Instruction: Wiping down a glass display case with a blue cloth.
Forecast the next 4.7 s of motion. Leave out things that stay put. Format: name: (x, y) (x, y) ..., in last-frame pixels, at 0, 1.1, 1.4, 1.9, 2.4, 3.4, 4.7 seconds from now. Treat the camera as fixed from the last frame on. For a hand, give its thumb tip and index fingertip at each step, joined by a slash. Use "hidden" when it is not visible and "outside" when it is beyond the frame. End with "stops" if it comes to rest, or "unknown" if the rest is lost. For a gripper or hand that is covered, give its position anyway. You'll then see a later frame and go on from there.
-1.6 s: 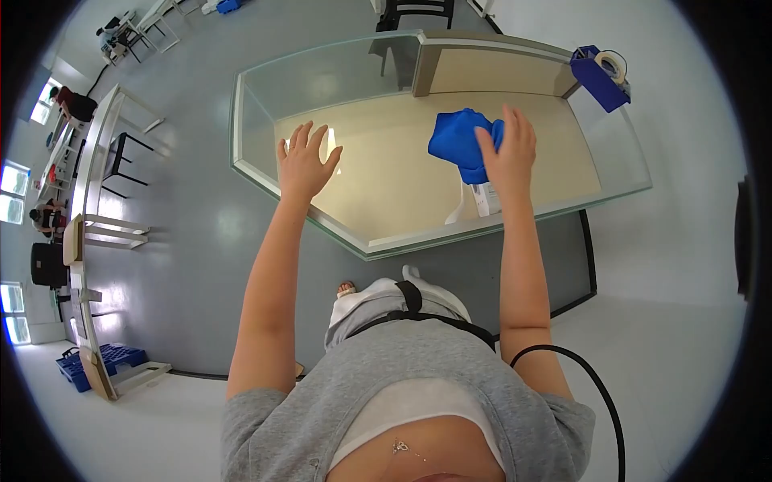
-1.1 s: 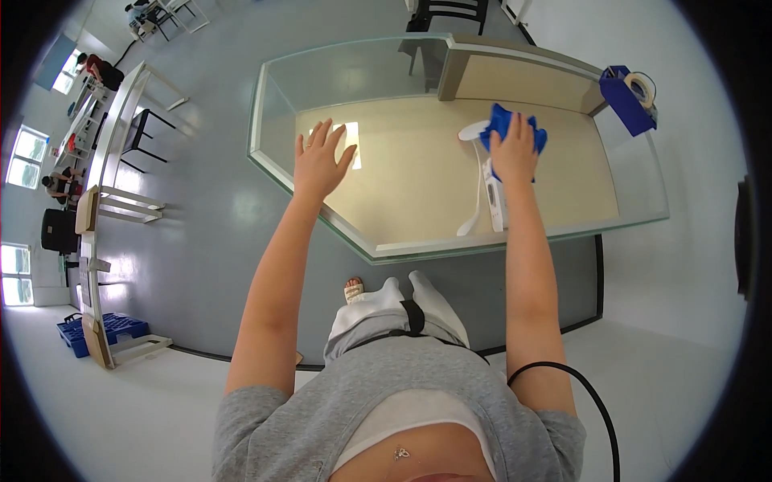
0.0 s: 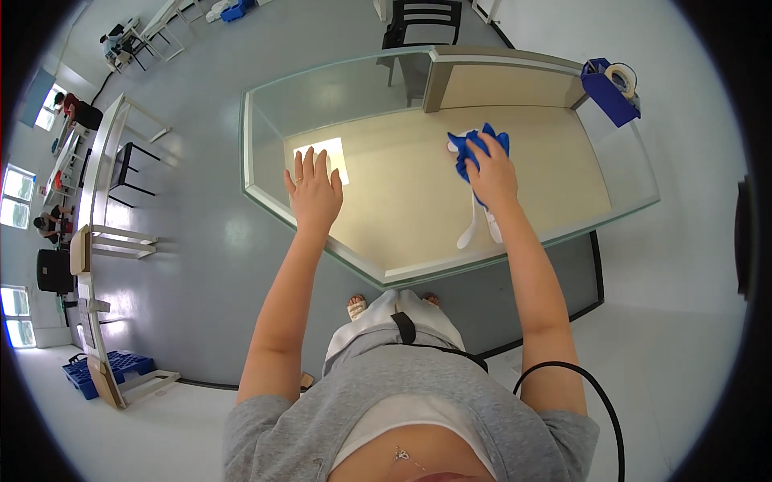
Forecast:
blue cleaning cloth: (479, 151) (441, 113) (436, 100) (436, 97) (435, 96) (465, 105) (445, 92)
left hand: (333, 173)/(321, 153) (331, 181)/(317, 160) (334, 176)/(322, 157) (334, 174)/(322, 155) (335, 175)/(324, 157) (334, 182)/(321, 164) (312, 172)/(297, 153)
right hand: (467, 162)/(468, 143) (429, 126)/(429, 110) (420, 109)/(422, 96) (419, 104)/(422, 90) (419, 105)/(419, 90) (455, 118)/(455, 100) (430, 100)/(434, 87)

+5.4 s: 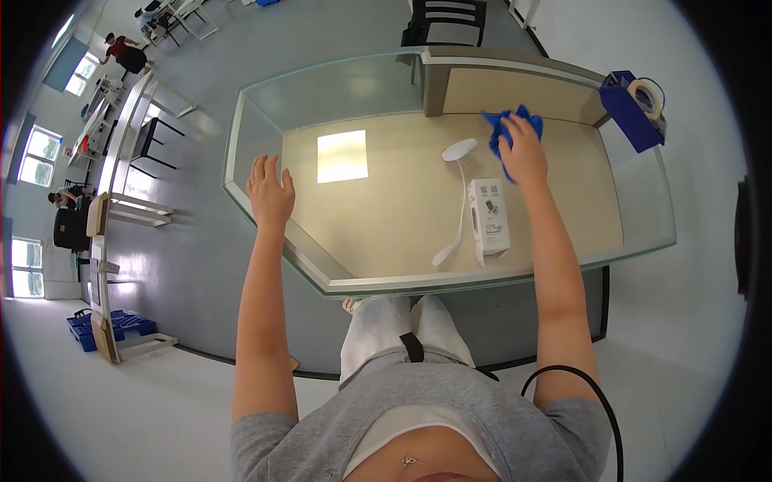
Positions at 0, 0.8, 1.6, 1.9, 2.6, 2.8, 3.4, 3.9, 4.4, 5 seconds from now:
blue cleaning cloth: (514, 136) (452, 169) (357, 166) (484, 90) (417, 142) (546, 143) (405, 106) (435, 106) (430, 123) (430, 113)
left hand: (284, 172)/(274, 157) (281, 172)/(272, 157) (294, 179)/(284, 164) (298, 184)/(287, 167) (290, 180)/(282, 164) (294, 174)/(280, 160) (304, 170)/(278, 161) (311, 175)/(286, 166) (317, 177)/(292, 167) (319, 176)/(294, 166)
right hand: (497, 140)/(499, 121) (448, 190)/(440, 166) (362, 190)/(347, 168) (470, 90)/(473, 75) (415, 164)/(406, 142) (535, 146)/(537, 127) (390, 125)/(387, 109) (427, 122)/(419, 97) (431, 141)/(421, 120) (423, 124)/(414, 104)

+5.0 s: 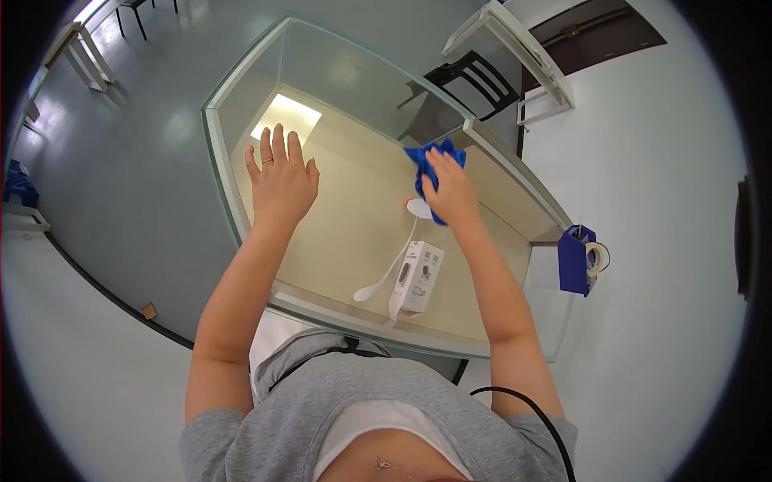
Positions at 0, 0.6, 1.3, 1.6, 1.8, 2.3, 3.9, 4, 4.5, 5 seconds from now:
blue cleaning cloth: (437, 171) (441, 138) (426, 125) (435, 165) (466, 133) (448, 183) (417, 174) (420, 177) (390, 150) (523, 306)
left hand: (305, 161)/(288, 134) (307, 164)/(290, 138) (311, 161)/(295, 133) (298, 166)/(285, 137) (310, 160)/(296, 133) (293, 162)/(281, 135) (290, 160)/(276, 135) (291, 160)/(277, 134) (293, 161)/(279, 135) (280, 141)/(266, 116)
right hand: (425, 176)/(429, 154) (428, 147)/(432, 129) (413, 135)/(421, 116) (423, 180)/(429, 155) (445, 129)/(459, 117) (434, 197)/(443, 173) (407, 191)/(410, 170) (411, 187)/(414, 167) (369, 168)/(382, 145) (514, 298)/(524, 290)

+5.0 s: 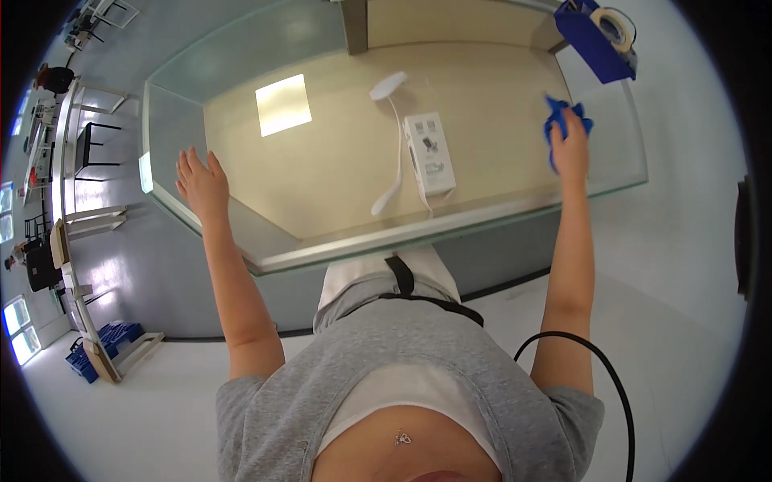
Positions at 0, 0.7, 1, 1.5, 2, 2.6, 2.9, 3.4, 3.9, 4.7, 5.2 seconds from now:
blue cleaning cloth: (566, 127) (603, 169) (540, 171) (619, 172) (597, 182) (362, 233) (304, 265) (524, 203) (447, 218) (628, 176) (631, 174)
left hand: (211, 153)/(190, 148) (317, 95)/(292, 79) (311, 96)/(288, 81) (312, 94)/(288, 79) (326, 92)/(301, 76) (345, 92)/(324, 69) (349, 90)/(330, 66) (351, 92)/(333, 69) (335, 100)/(319, 75) (301, 113)/(291, 91) (309, 110)/(298, 89)
right hand: (549, 122)/(556, 107) (589, 167)/(597, 153) (524, 190)/(540, 167) (612, 169)/(619, 161) (594, 173)/(607, 172) (347, 257)/(350, 236) (301, 281)/(288, 266) (509, 217)/(519, 198) (435, 244)/(436, 220) (618, 186)/(626, 168) (625, 182)/(633, 167)

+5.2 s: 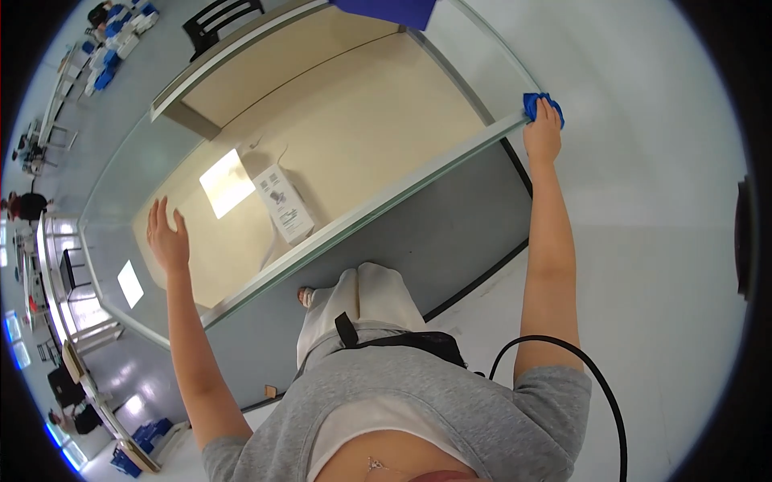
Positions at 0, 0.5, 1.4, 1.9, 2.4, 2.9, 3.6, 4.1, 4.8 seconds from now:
blue cleaning cloth: (543, 110) (460, 163) (241, 316) (485, 174) (419, 137) (521, 83) (545, 119) (497, 57) (441, 9)
left hand: (175, 210)/(164, 197) (187, 201)/(173, 187) (195, 194)/(184, 177) (183, 198)/(173, 183) (170, 206)/(163, 193) (158, 227)/(145, 217) (274, 169)/(253, 152) (437, 122)/(415, 100) (433, 121)/(412, 103)
right hand: (539, 122)/(541, 101) (459, 184)/(458, 153) (237, 336)/(221, 324) (486, 168)/(498, 144) (411, 162)/(410, 136) (514, 77)/(522, 68) (538, 108)/(540, 103) (489, 48)/(492, 45) (446, 12)/(442, 2)

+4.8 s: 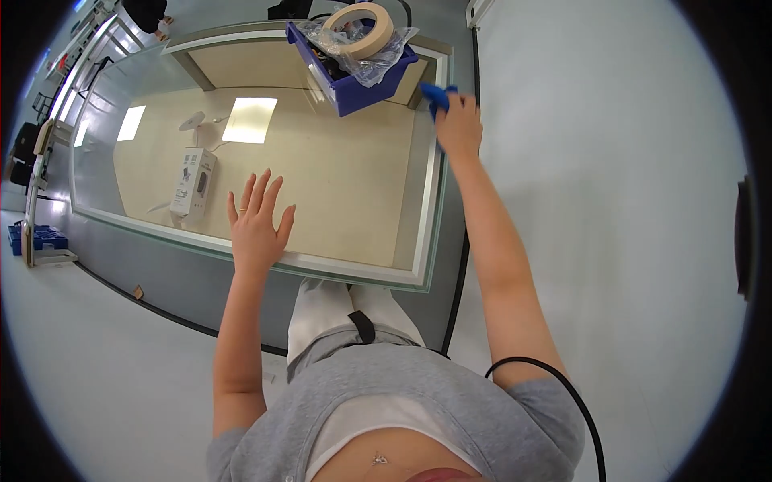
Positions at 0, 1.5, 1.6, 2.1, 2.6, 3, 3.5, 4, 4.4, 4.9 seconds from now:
blue cleaning cloth: (442, 104) (440, 138) (435, 184) (439, 174) (456, 53) (459, 109) (444, 271) (467, 96) (461, 45) (434, 155)
right hand: (443, 110)/(451, 97) (437, 150)/(441, 126) (431, 201)/(436, 173) (437, 190)/(444, 160) (452, 46)/(465, 53) (454, 98)/(464, 101) (439, 261)/(451, 246) (459, 86)/(471, 91) (458, 48)/(471, 50) (435, 176)/(431, 148)

